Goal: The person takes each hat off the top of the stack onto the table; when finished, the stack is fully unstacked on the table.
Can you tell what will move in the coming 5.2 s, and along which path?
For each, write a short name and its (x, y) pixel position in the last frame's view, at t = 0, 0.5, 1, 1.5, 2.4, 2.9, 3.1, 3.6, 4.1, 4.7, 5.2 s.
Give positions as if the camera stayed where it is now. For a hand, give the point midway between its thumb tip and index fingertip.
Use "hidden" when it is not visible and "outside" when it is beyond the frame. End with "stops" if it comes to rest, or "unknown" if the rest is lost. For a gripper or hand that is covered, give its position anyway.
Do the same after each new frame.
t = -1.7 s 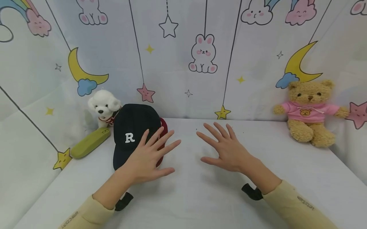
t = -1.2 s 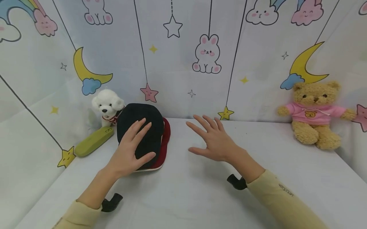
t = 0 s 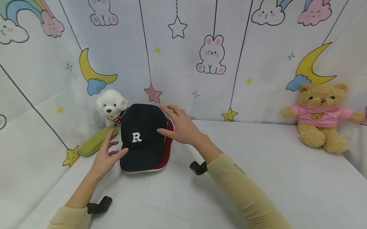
black cap with white R: (143, 137) (143, 137) (142, 137) (143, 136) (143, 130) (144, 125) (147, 122) (160, 117) (177, 115) (193, 124) (197, 132)
left hand: (120, 138) (122, 144) (126, 150) (125, 152) (122, 144) (124, 139) (127, 136) (140, 130) (159, 126) (175, 134) (181, 142)
right hand: (160, 118) (153, 118) (152, 122) (151, 123) (152, 113) (154, 107) (158, 105) (174, 99) (193, 98) (211, 109) (214, 117)

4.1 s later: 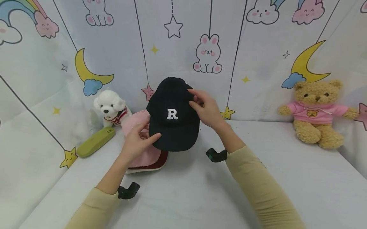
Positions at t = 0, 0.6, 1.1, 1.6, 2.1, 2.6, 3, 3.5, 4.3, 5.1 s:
black cap with white R: (174, 114) (190, 123) (194, 131) (195, 137) (194, 139) (194, 139) (194, 140) (194, 140) (194, 140) (192, 137)
left hand: (156, 126) (172, 134) (179, 142) (179, 148) (179, 151) (181, 149) (178, 145) (176, 140) (163, 144) (156, 146)
right hand: (190, 97) (208, 108) (211, 116) (211, 123) (210, 126) (209, 126) (208, 124) (203, 124) (194, 140) (193, 135)

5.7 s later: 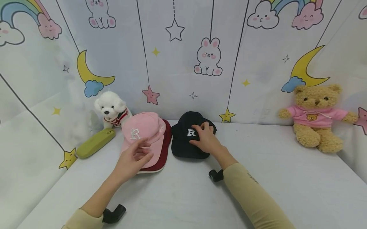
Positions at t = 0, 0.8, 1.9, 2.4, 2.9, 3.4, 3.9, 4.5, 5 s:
left hand: (152, 147) (148, 148) (136, 143) (128, 142) (122, 143) (121, 147) (123, 151) stops
right hand: (192, 134) (194, 132) (179, 123) (167, 119) (159, 118) (152, 120) (153, 123) stops

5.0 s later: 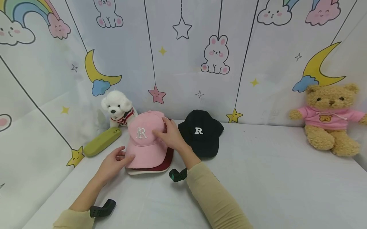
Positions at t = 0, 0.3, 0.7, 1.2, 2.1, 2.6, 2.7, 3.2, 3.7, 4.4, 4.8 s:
pink cap with white R: (147, 139) (147, 137) (147, 134) (145, 131) (149, 127) (155, 124) (158, 123) (171, 121) (183, 119) (201, 118) (210, 119)
left hand: (129, 152) (129, 150) (127, 147) (125, 145) (129, 142) (135, 138) (138, 137) (152, 134) (164, 132) (182, 130) (192, 130)
right hand: (159, 124) (160, 121) (160, 118) (159, 113) (164, 109) (170, 106) (173, 106) (186, 104) (200, 103) (219, 102) (229, 102)

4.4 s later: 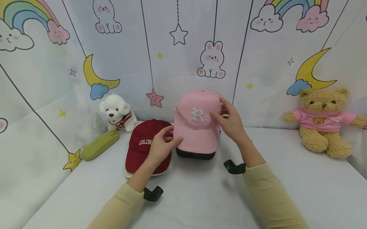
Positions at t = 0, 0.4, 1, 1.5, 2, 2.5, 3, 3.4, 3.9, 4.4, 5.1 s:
pink cap with white R: (197, 121) (207, 121) (222, 123) (236, 125) (240, 130) (242, 132) (241, 136) (239, 138) stops
left hand: (179, 132) (189, 133) (206, 134) (219, 136) (224, 141) (225, 144) (225, 146) (225, 149) (223, 148) (218, 136) (211, 127)
right hand: (215, 105) (225, 105) (241, 105) (258, 107) (260, 111) (262, 115) (260, 120) (256, 122) (255, 122) (248, 122) (239, 130)

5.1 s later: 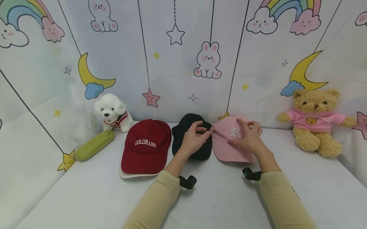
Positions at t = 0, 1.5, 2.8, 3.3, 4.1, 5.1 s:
left hand: (208, 127) (188, 128) (147, 134) (134, 141) (126, 151) (127, 157)
right hand: (235, 130) (224, 116) (186, 119) (174, 122) (162, 127) (160, 133)

